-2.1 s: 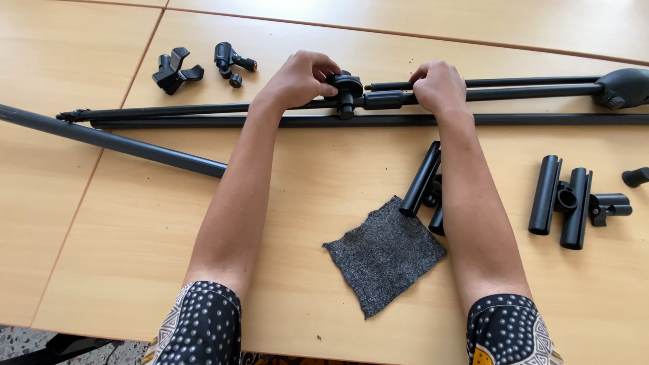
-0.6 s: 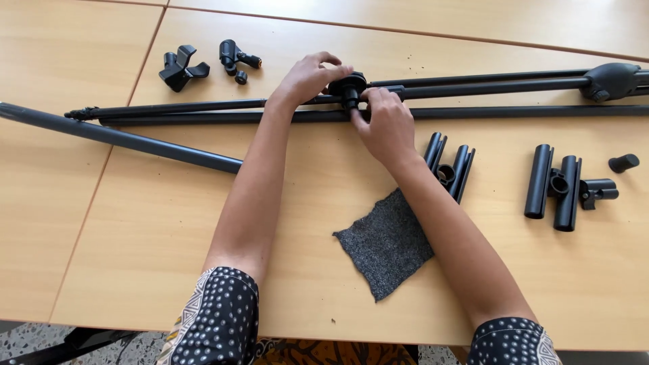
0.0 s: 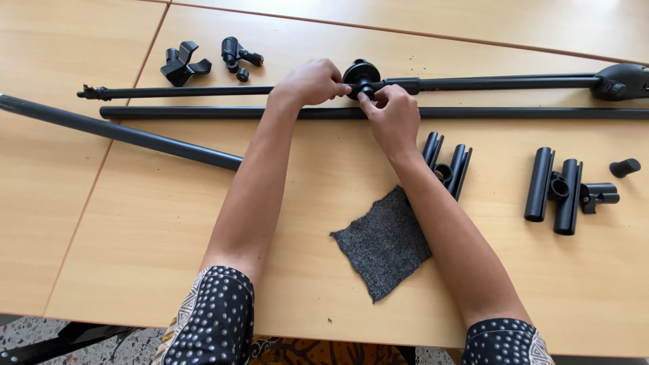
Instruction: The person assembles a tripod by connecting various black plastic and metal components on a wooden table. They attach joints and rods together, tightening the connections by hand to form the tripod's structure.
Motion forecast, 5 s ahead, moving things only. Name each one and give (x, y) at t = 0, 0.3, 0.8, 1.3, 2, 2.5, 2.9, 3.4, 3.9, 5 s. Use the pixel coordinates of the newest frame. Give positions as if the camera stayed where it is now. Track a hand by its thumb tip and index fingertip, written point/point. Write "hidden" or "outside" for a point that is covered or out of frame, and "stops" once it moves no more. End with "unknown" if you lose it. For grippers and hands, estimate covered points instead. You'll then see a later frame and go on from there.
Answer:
black telescopic boom rod with counterweight: (381, 86) (382, 86) (383, 87) (388, 82) (394, 90) (395, 87) (397, 84) (401, 84) stops
round black swivel clamp: (362, 80) (365, 81) (366, 83) (368, 78) (378, 82) (382, 79) (381, 75) (385, 71) (387, 75) (388, 69)
left hand: (349, 89)/(335, 100) (354, 88)/(343, 97) (354, 90)/(343, 100) (361, 99)/(343, 84) (363, 92)/(378, 61) (366, 84)/(381, 55) (365, 88)/(383, 51) (362, 83)/(391, 56) (367, 88)/(390, 57) (363, 76)/(386, 60)
right hand: (360, 94)/(373, 105) (365, 91)/(381, 99) (361, 89)/(380, 97) (363, 88)/(385, 87) (369, 91)/(388, 96) (376, 83)/(387, 102) (381, 86)/(369, 97) (376, 95)/(376, 99) (376, 98)/(378, 105) (377, 99)/(374, 106)

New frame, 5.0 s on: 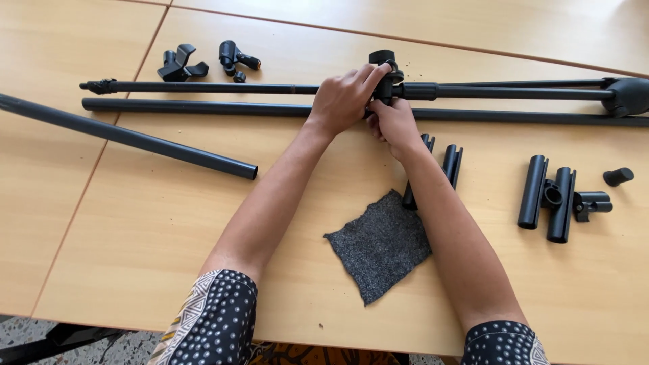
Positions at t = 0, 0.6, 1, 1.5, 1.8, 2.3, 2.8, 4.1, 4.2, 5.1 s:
black telescopic boom rod with counterweight: (400, 91) (397, 91) (401, 90) (406, 92) (407, 92) (405, 92) (442, 96) (419, 99) stops
round black swivel clamp: (384, 77) (379, 78) (382, 85) (378, 87) (377, 86) (377, 84) (367, 89) (367, 92) (367, 92) (296, 92)
left hand: (360, 83)/(383, 67) (357, 89)/(364, 63) (366, 99)/(342, 95) (362, 99)/(353, 94) (337, 95)/(334, 86) (264, 96)/(260, 88) (328, 101)/(325, 91) (208, 104)/(216, 93) (205, 103)/(215, 94) (200, 90)/(212, 91)
right hand: (374, 106)/(371, 113) (370, 94)/(372, 111) (384, 85)/(388, 98) (374, 92)/(389, 94) (374, 91)/(392, 95) (372, 93)/(393, 91) (365, 96)/(383, 101) (365, 97)/(386, 103) (365, 97)/(387, 101) (291, 103)/(312, 99)

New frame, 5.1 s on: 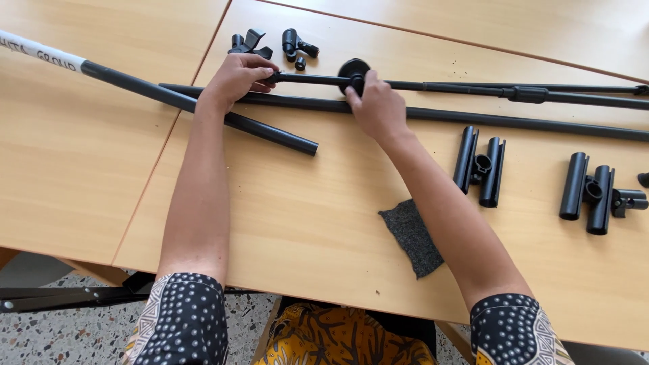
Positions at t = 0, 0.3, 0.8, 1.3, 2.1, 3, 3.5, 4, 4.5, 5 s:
round black swivel clamp: (355, 78) (353, 78) (350, 74) (343, 76) (322, 75) (295, 69) stops
left hand: (270, 70)/(279, 72) (270, 63)/(273, 65) (360, 101)/(365, 89) (347, 91)/(354, 88) (329, 87)/(329, 82) (297, 86)/(287, 55) (306, 82)/(292, 47) (270, 77)/(270, 63) (283, 79)/(279, 65) (297, 88)/(299, 56)
right hand: (349, 88)/(367, 87) (416, 86)/(421, 76) (493, 100)/(500, 81) (502, 98)/(528, 83) (499, 98)/(524, 86) (505, 101)/(528, 89) stops

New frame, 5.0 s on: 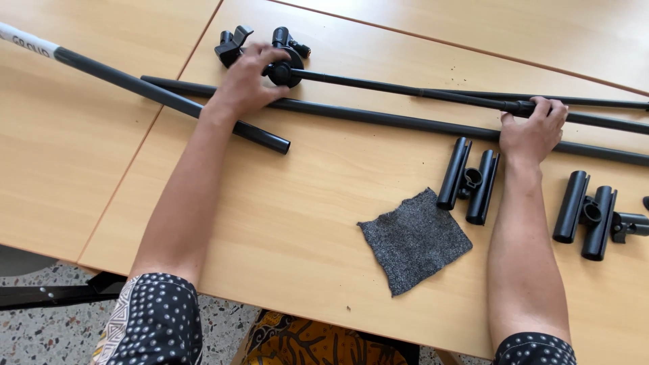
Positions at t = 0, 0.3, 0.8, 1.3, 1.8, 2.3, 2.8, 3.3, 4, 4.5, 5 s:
left hand: (286, 90)/(289, 57) (290, 83)/(287, 58) (289, 89)/(288, 61) (291, 89)/(286, 61) (288, 90)/(278, 56) (276, 80)/(278, 51) (267, 84)/(282, 50) (268, 60)/(273, 56) (275, 71)/(286, 61) (284, 80)/(282, 67) (287, 90)/(279, 67)
right hand: (506, 112)/(534, 101) (483, 105)/(505, 86) (321, 106)/(326, 79) (300, 84)/(305, 71) (297, 87)/(303, 70) (304, 79)/(305, 62) (294, 86)/(295, 66) (294, 83)/(296, 70) (291, 80)/(302, 70) (295, 83)/(301, 72) (297, 82)/(305, 73)

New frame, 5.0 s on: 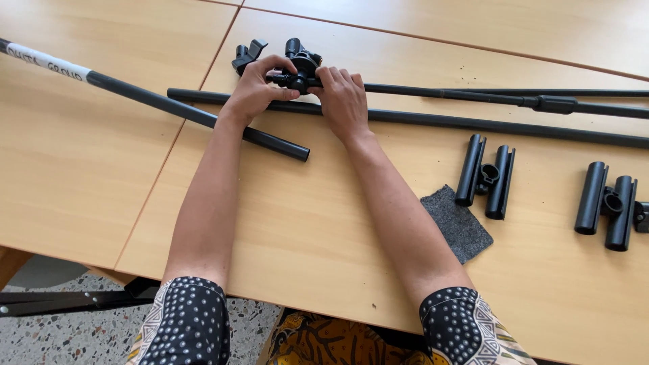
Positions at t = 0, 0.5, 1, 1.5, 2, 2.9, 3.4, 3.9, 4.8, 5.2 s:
left hand: (303, 95)/(295, 74) (284, 87)/(290, 54) (288, 70)/(288, 64) (297, 65)/(299, 53) (283, 61)/(288, 54) (284, 61)/(284, 55) (301, 73)/(288, 60) (293, 74)/(286, 60) (298, 78)/(288, 74) (300, 81)/(289, 76)
right hand: (311, 87)/(319, 78) (313, 89)/(325, 81) (312, 84)/(324, 77) (312, 82)/(325, 77) (312, 83)/(325, 77) (313, 84)/(325, 78) (314, 85)/(325, 79) (315, 87)/(325, 79) (296, 95)/(330, 80) (298, 96)/(332, 78)

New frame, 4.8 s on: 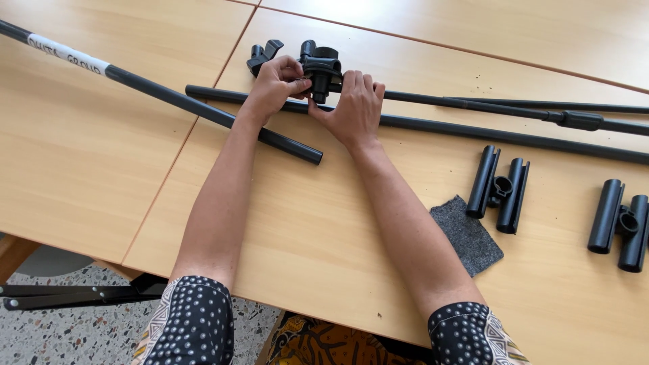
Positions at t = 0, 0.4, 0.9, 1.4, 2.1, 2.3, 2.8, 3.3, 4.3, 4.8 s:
left hand: (312, 82)/(302, 77) (314, 84)/(303, 79) (314, 83)/(304, 80) (314, 83)/(314, 77) (305, 77)/(304, 79) (302, 71)/(302, 74) (308, 77)/(316, 63) (311, 94)/(318, 60) (317, 82)/(311, 61) (325, 87)/(316, 67)
right hand: (309, 98)/(344, 84) (311, 99)/(346, 83) (306, 103)/(343, 81) (308, 94)/(343, 71) (325, 95)/(340, 85) (324, 93)/(341, 85) (322, 92)/(343, 87) (316, 101)/(336, 82) (311, 97)/(301, 98) (303, 106)/(310, 109)

